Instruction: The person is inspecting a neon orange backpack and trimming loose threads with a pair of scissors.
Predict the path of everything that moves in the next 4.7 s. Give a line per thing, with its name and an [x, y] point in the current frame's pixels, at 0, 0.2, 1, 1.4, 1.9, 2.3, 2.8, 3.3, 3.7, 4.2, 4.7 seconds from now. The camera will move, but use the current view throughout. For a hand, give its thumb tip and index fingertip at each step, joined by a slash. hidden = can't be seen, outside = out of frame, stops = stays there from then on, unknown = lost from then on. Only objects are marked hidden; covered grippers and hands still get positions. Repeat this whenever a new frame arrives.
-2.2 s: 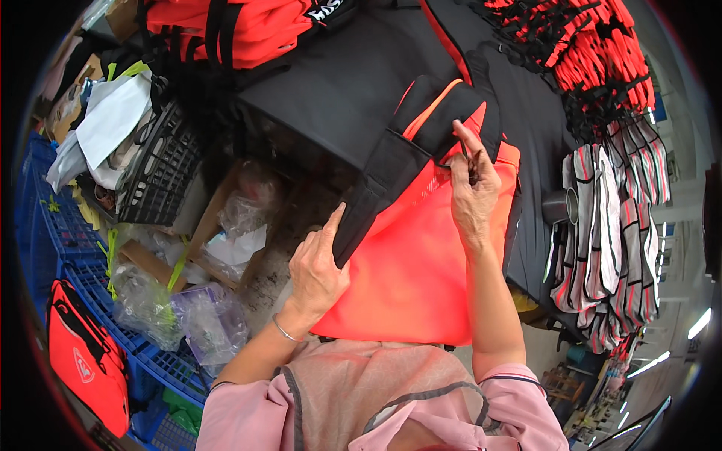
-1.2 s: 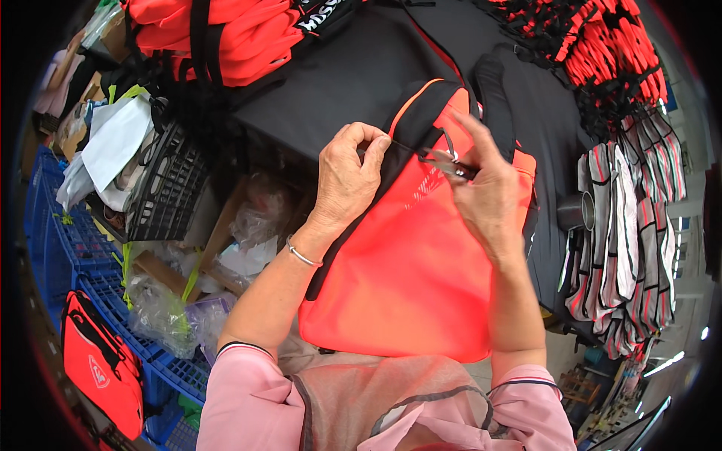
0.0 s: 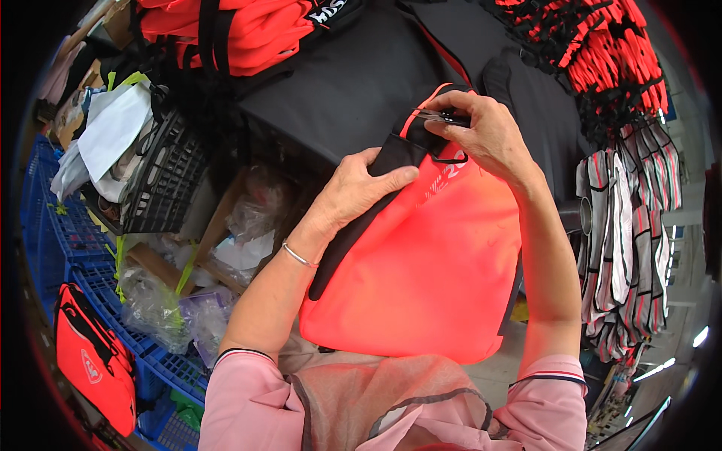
neon orange backpack: [422, 239] [426, 241] [426, 249] [409, 249] [408, 258] [421, 254] [425, 242] [420, 242] [418, 240] [412, 226] [420, 219]
small thread-snip scissors: [442, 116] [447, 121] [430, 136] [403, 157] [407, 145] [428, 148] [441, 147] [432, 154] [428, 153] [488, 168] [497, 173]
left hand: [413, 167]/[401, 163] [424, 183]/[388, 180] [416, 185]/[389, 178] [323, 276]/[324, 235] [334, 316]/[344, 269] [347, 284]/[327, 259] [348, 246]/[317, 194] [361, 163]/[363, 168] [356, 160]/[364, 172] [291, 183]/[289, 166] [461, 152]/[473, 120]
right hand: [432, 126]/[434, 112] [438, 130]/[440, 117] [424, 146]/[447, 134] [399, 173]/[398, 133] [399, 161]/[392, 120] [413, 162]/[412, 111] [417, 150]/[420, 125] [407, 154]/[408, 137] [406, 151]/[407, 136] [472, 160]/[465, 153] [489, 163]/[479, 169]

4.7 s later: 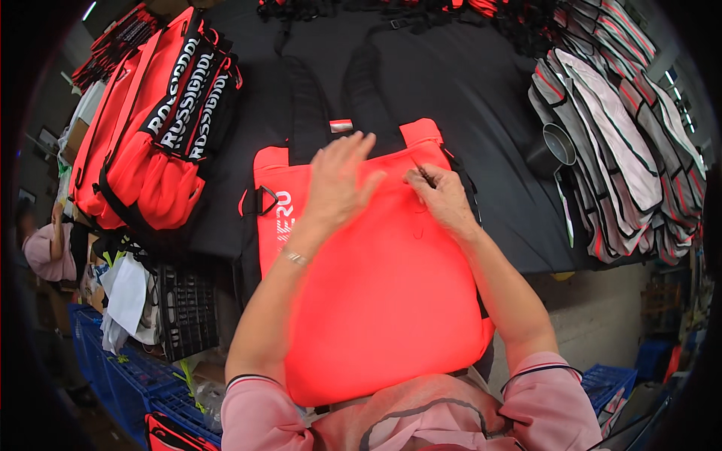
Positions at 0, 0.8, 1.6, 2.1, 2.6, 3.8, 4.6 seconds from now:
neon orange backpack: [370, 265] [371, 266] [385, 284] [387, 267] [390, 261] [386, 260] [380, 279]
small thread-snip scissors: [425, 176] [394, 188] [454, 230] [461, 253] [454, 293] [452, 299] [488, 312]
left hand: [374, 182]/[366, 146] [281, 126]/[310, 116] [418, 304]/[420, 280] [410, 288]/[412, 273] [409, 291]/[419, 283] [409, 303]/[422, 294] [385, 359]/[353, 324]
right hand: [409, 172]/[406, 182] [377, 194]/[363, 165] [421, 251]/[436, 251] [452, 259]/[445, 249] [447, 300]/[460, 289] [447, 306]/[457, 297] [459, 316]/[463, 307]

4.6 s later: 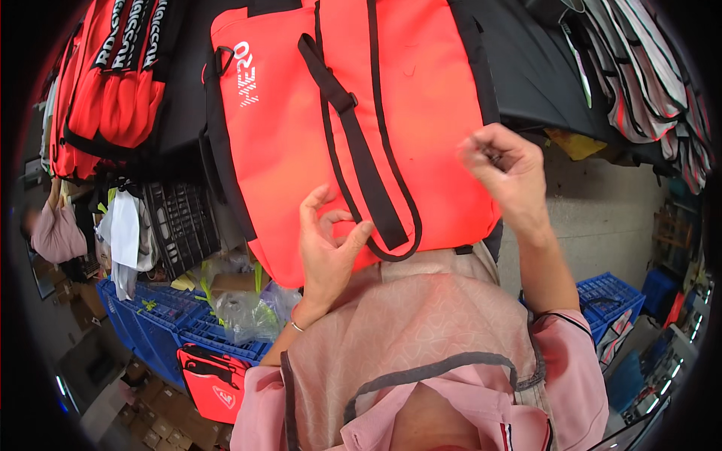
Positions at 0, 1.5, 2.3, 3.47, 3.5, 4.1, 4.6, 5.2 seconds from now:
small thread-snip scissors: [490, 154] [410, 197] [416, 191] [405, 180] [404, 184] [419, 222] [433, 206] [414, 195]
left hand: [369, 222]/[329, 183] [377, 198]/[371, 173] [362, 187]/[363, 165] [367, 192]/[369, 172] [367, 192]/[369, 173] [364, 188]/[369, 170] stops
right hand: [451, 159]/[456, 148] [419, 211]/[422, 187] [420, 196]/[426, 181] [408, 190]/[416, 173] [409, 191]/[416, 173] [433, 217]/[411, 201] [422, 221]/[423, 214] [419, 207]/[427, 185]

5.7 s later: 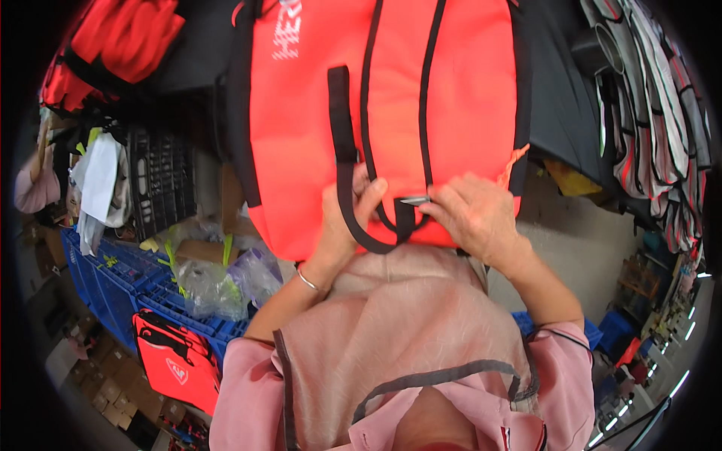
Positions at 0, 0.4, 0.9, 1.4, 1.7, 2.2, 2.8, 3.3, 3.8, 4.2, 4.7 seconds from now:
neon orange backpack: [379, 115] [373, 108] [374, 101] [379, 100] [375, 100] [374, 102] [377, 101] [368, 106] [368, 104] [372, 106] [374, 108]
small thread-snip scissors: [417, 201] [486, 59] [393, 32] [393, 40] [392, 40] [368, 43] outside outside outside outside [343, 0]
left hand: [384, 181]/[385, 167] [436, 235]/[441, 226] [332, 25]/[331, 14] outside outside outside outside outside outside outside outside
right hand: [428, 212]/[443, 204] [450, 70]/[467, 46] [385, 38]/[391, 26] [381, 41]/[389, 31] [379, 41]/[386, 31] [376, 50]/outside [373, 6]/outside [350, 5]/outside [345, 5]/outside [351, 6]/outside [346, 10]/outside

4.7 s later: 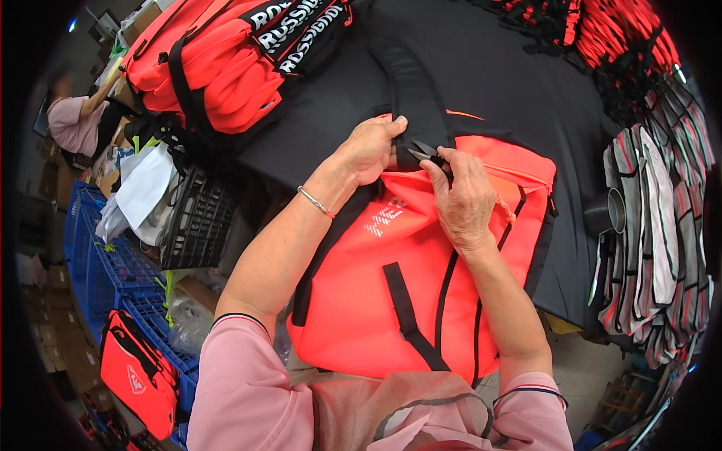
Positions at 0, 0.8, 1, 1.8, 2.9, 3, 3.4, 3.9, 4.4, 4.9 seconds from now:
right hand: [426, 164]/[442, 153] [430, 165]/[439, 160] [432, 166]/[441, 160] [435, 167]/[448, 151] [434, 164]/[443, 149] [433, 162]/[443, 146] [438, 155]/[450, 144] [436, 165]/[447, 151] [439, 161]/[451, 153] [443, 151]/[454, 144]

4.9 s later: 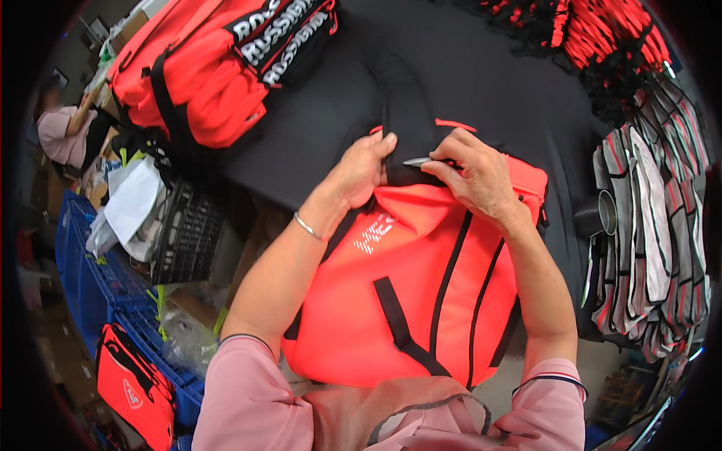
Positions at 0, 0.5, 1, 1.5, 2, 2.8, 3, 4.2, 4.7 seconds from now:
neon orange backpack: [411, 265] [414, 269] [428, 304] [434, 281] [428, 268] [428, 267] [427, 265] [425, 282] [430, 276]
small thread-snip scissors: [424, 162] [489, 98] [475, 274] [487, 263] [486, 302] [462, 322] [472, 315] [483, 296] [474, 257]
left hand: [394, 132]/[414, 139] [428, 216]/[440, 197] [408, 170]/[428, 173] [449, 328]/[461, 304] [435, 318]/[441, 304] [432, 323]/[442, 312] [432, 321]/[441, 310] [396, 353]/[401, 345] [426, 352]/[422, 335]
right hand: [430, 162]/[442, 155] [472, 94]/[497, 87] [452, 260]/[460, 247] [461, 271]/[460, 272] [486, 303]/[481, 290] [460, 326]/[467, 321] [466, 319]/[467, 316] [453, 301]/[464, 294] [453, 261]/[459, 276]

